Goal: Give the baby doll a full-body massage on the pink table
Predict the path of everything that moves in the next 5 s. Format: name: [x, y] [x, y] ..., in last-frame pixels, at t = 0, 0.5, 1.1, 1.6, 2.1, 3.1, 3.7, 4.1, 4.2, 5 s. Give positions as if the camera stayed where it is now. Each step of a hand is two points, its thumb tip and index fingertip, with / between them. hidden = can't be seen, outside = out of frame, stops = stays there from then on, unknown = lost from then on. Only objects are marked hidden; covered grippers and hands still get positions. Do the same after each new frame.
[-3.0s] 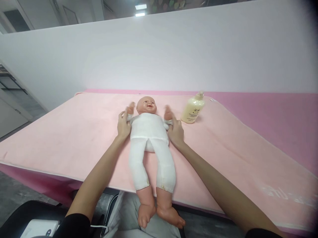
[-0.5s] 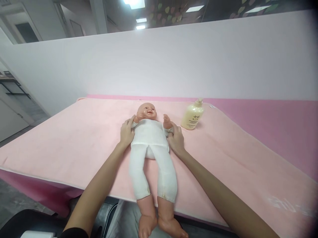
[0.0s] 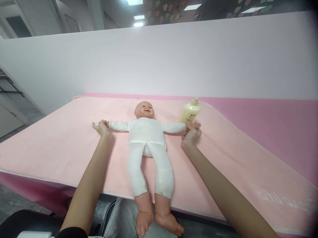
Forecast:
left hand: [105, 122]/[94, 120] [128, 125]/[129, 122] [133, 128]/[134, 127] [130, 129]/[139, 126] [125, 194]/[116, 164] [123, 196]/[114, 184] [141, 218]/[150, 201] [137, 212]/[144, 215] [119, 186]/[126, 192] [131, 130]/[140, 126]

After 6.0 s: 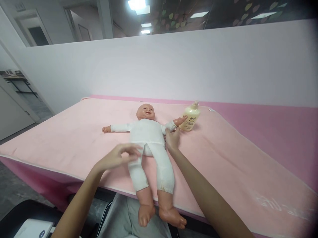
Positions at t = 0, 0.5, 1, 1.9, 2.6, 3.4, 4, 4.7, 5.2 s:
right hand: [167, 129]/[172, 124] [164, 130]/[166, 120] [163, 127]/[163, 119] [160, 128]/[162, 121] [171, 137]/[171, 138] [162, 125]/[163, 129] [163, 127]/[164, 129] [167, 136]/[167, 134] [167, 133]/[163, 128]

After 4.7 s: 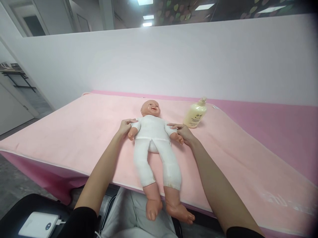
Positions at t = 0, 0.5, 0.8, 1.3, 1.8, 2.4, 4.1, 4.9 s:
left hand: [135, 126]/[137, 123] [138, 120]/[139, 116] [137, 119]/[137, 119] [137, 119]/[138, 121] [137, 127]/[138, 120] [133, 128]/[136, 123] unknown
right hand: [173, 132]/[172, 130] [173, 129]/[168, 125] [169, 124]/[168, 125] [167, 121]/[168, 126] [168, 127]/[166, 125] [171, 131]/[173, 129] [167, 122]/[168, 125] [171, 129]/[168, 125]

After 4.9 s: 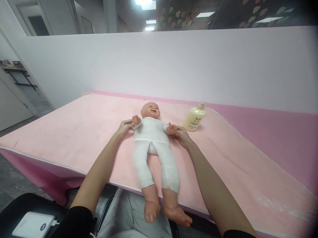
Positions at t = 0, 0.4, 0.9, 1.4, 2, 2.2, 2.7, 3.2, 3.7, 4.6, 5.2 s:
left hand: [135, 126]/[138, 122] [136, 121]/[134, 115] [136, 120]/[136, 116] [133, 128]/[130, 129] [138, 123]/[136, 117] [138, 121]/[138, 117] [136, 120]/[137, 123] [138, 124]/[137, 116] [134, 128]/[135, 125] [137, 120]/[137, 118] [137, 127]/[137, 123]
right hand: [170, 131]/[167, 127] [168, 126]/[168, 128] [169, 123]/[168, 128] [170, 134]/[171, 131] [169, 126]/[169, 128] [167, 123]/[168, 128] [167, 122]/[169, 128] [168, 127]/[167, 127] [171, 133]/[169, 128] [167, 124]/[167, 128] [171, 133]/[169, 129]

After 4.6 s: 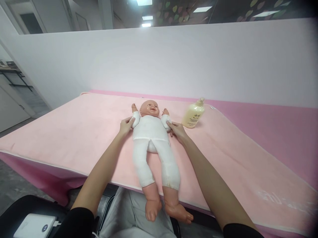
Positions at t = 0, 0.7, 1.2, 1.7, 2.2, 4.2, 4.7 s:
left hand: [136, 118]/[136, 117] [136, 125]/[135, 122] [136, 120]/[136, 116] [136, 121]/[135, 117] [136, 126]/[134, 123] [134, 127]/[135, 124] [136, 121]/[134, 120]
right hand: [166, 122]/[166, 126] [171, 130]/[168, 126] [167, 122]/[168, 127] [166, 123]/[166, 127] [169, 130]/[168, 127] [168, 129]/[169, 127] [162, 124]/[165, 126]

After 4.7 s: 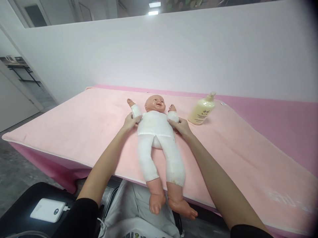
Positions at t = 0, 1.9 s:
left hand: [141, 117]/[138, 116] [133, 118]/[139, 114]
right hand: [168, 120]/[171, 122] [200, 123]/[205, 119]

